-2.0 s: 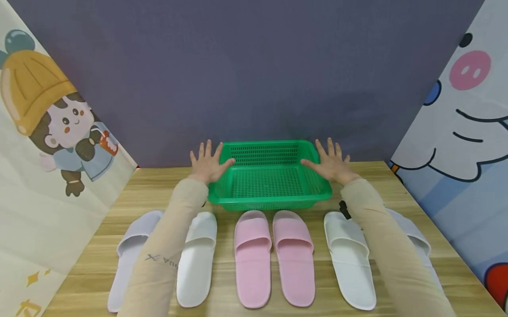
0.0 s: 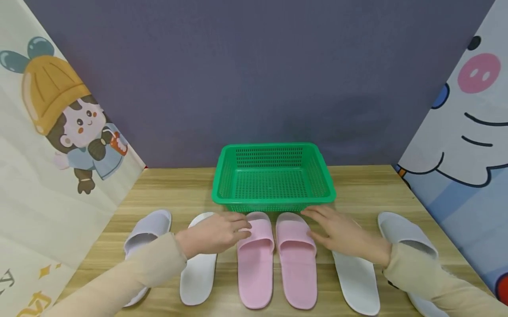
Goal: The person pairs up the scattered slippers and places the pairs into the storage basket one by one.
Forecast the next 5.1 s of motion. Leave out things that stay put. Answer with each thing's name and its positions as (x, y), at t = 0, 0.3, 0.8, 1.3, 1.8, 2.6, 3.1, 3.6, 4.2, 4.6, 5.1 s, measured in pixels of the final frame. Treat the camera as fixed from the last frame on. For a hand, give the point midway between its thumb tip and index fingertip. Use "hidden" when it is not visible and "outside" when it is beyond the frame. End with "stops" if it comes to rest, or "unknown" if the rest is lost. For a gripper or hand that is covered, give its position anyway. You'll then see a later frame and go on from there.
pink slipper: (256, 260) (256, 260) (256, 260) (256, 260) (256, 260) (258, 260) (260, 264) (261, 260) (254, 219) (250, 200) (249, 190)
pink slipper: (297, 260) (297, 260) (298, 260) (298, 260) (297, 260) (299, 263) (309, 264) (320, 260) (326, 221) (324, 209) (321, 196)
left hand: (247, 237) (252, 239) (258, 238) (260, 241) (260, 242) (255, 241) (252, 254) (246, 246) (236, 215) (236, 200) (237, 191)
right hand: (309, 224) (307, 234) (300, 234) (298, 235) (297, 235) (300, 237) (309, 237) (322, 227) (341, 197) (346, 187) (348, 177)

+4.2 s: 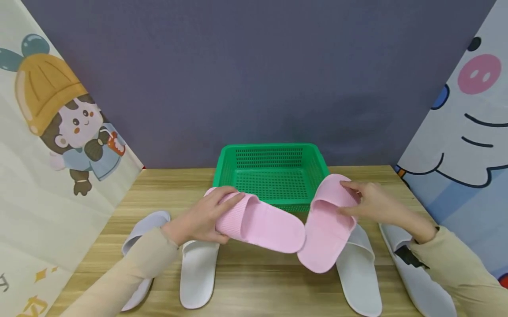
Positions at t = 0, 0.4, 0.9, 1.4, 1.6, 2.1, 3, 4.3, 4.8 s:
pink slipper: (256, 221) (251, 201) (250, 191) (253, 191) (253, 189) (255, 188) (257, 184) (263, 181) (263, 180)
pink slipper: (329, 223) (326, 210) (323, 197) (321, 187) (318, 182) (313, 178) (305, 176) (298, 173) (293, 175)
left hand: (237, 217) (238, 202) (238, 193) (241, 192) (243, 191) (248, 190) (255, 185) (263, 182) (263, 182)
right hand: (343, 198) (349, 188) (350, 178) (349, 172) (348, 170) (341, 167) (331, 167) (316, 171) (307, 175)

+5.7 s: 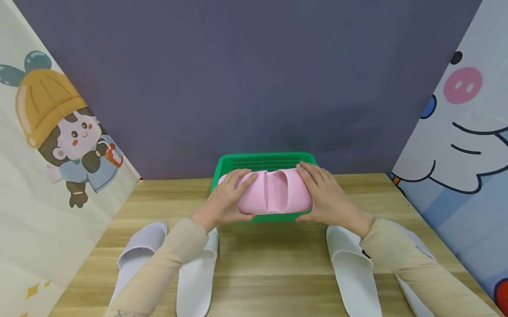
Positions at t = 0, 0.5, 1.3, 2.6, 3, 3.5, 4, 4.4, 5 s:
pink slipper: (258, 194) (258, 195) (258, 194) (263, 196) (265, 198) (266, 193) (272, 187) (275, 187) (275, 174)
pink slipper: (282, 191) (282, 194) (281, 193) (282, 195) (284, 197) (285, 193) (292, 190) (296, 189) (296, 177)
left hand: (258, 197) (258, 197) (258, 196) (262, 198) (264, 200) (261, 202) (234, 199) (215, 191) (216, 195)
right hand: (300, 194) (299, 196) (295, 195) (292, 198) (294, 199) (298, 195) (306, 194) (311, 195) (309, 181)

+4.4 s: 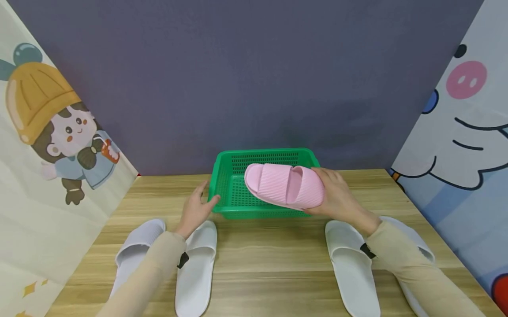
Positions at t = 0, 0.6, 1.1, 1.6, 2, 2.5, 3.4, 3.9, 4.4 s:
pink slipper: (275, 184) (274, 171) (267, 165) (260, 166) (260, 169) (263, 169) (263, 173) (264, 178) (262, 180)
pink slipper: (296, 187) (296, 174) (287, 167) (280, 167) (279, 170) (281, 169) (280, 172) (281, 176) (280, 179)
right hand: (310, 192) (309, 178) (297, 171) (289, 170) stops

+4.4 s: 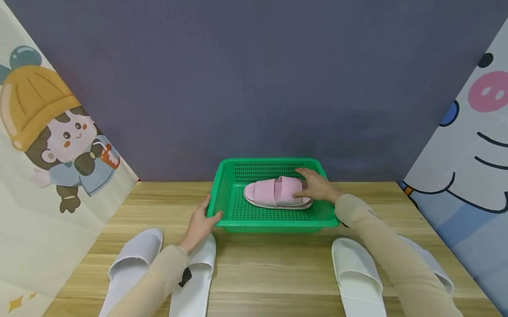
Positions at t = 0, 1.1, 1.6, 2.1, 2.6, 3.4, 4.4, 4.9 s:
left hand: (216, 204) (216, 203) (214, 194) (210, 194) (208, 226) (193, 254) (199, 266) (198, 265)
right hand: (296, 183) (302, 172) (311, 176) (325, 187) (343, 224) (354, 259) (361, 266) (360, 266)

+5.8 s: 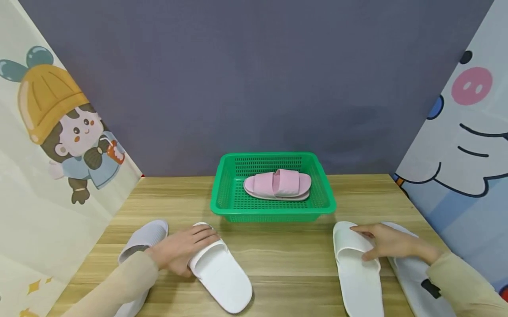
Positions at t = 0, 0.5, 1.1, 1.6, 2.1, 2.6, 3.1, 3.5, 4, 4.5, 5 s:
white slipper: (219, 268) (224, 253) (227, 215) (231, 204) (240, 195) (247, 194) (252, 192) (250, 191) (257, 191) stops
white slipper: (358, 269) (367, 256) (347, 212) (332, 189) (325, 178) (319, 179) (307, 181) (299, 183) (291, 183) (286, 185) (282, 187)
left hand: (208, 259) (207, 246) (212, 217) (218, 208) (229, 198) (238, 197) (248, 195) (251, 195) (257, 195) stops
right hand: (360, 246) (371, 224) (372, 190) (363, 177) (356, 171) (346, 173) (332, 175) (322, 179) (309, 182) (302, 186) (298, 190)

